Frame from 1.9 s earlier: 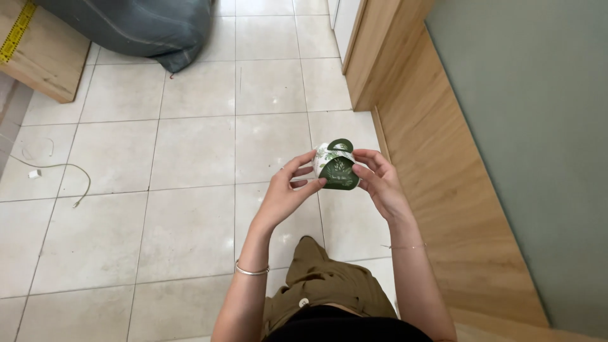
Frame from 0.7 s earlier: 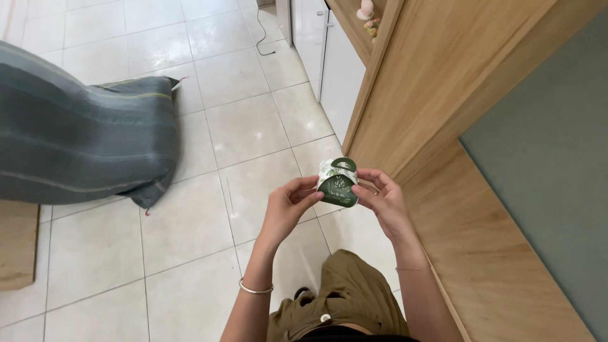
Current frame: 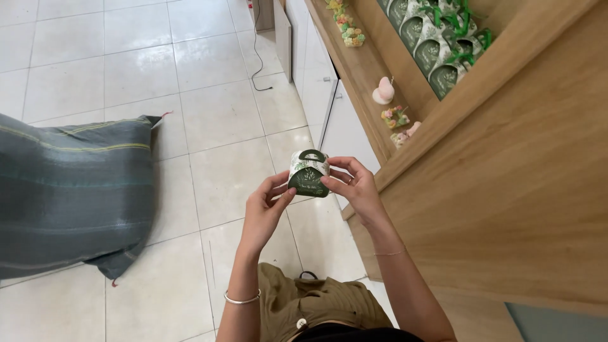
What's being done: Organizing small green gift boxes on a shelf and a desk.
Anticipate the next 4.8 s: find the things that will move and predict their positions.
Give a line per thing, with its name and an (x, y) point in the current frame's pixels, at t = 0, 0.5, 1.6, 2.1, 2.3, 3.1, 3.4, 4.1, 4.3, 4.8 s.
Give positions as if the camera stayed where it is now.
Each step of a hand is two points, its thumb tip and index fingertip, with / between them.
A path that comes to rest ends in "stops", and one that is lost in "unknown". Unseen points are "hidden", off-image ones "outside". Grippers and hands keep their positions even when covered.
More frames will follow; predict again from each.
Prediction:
green and white leaf-print gift box: (309, 174) (288, 57) outside outside outside outside outside outside outside hidden
left hand: (293, 190)/(290, 172) (271, 65)/(274, 58) outside outside outside outside outside outside outside (319, 88)/(324, 90)
right hand: (325, 180)/(328, 161) (299, 65)/(308, 58) outside outside outside outside outside outside outside (298, 119)/(292, 124)

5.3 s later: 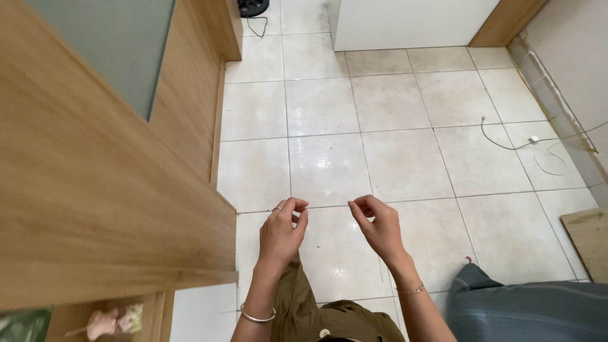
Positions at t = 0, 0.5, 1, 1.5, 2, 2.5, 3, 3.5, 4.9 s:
left hand: (305, 212)/(304, 208) (264, 69)/(266, 70) outside outside outside outside outside outside outside
right hand: (350, 204)/(353, 206) (307, 66)/(305, 63) outside outside outside outside outside outside outside

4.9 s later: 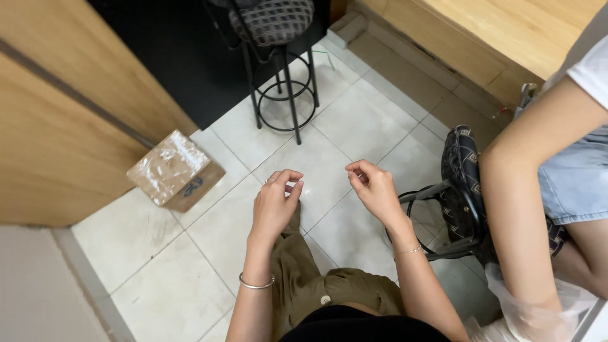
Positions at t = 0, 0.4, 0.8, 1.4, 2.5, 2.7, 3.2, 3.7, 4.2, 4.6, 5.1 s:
left hand: (300, 183)/(300, 179) (315, 65)/(316, 62) (348, 23)/(349, 23) outside outside outside outside outside outside outside outside
right hand: (350, 174)/(349, 168) (371, 81)/(372, 79) (394, 48)/(396, 48) outside outside outside outside outside outside outside outside

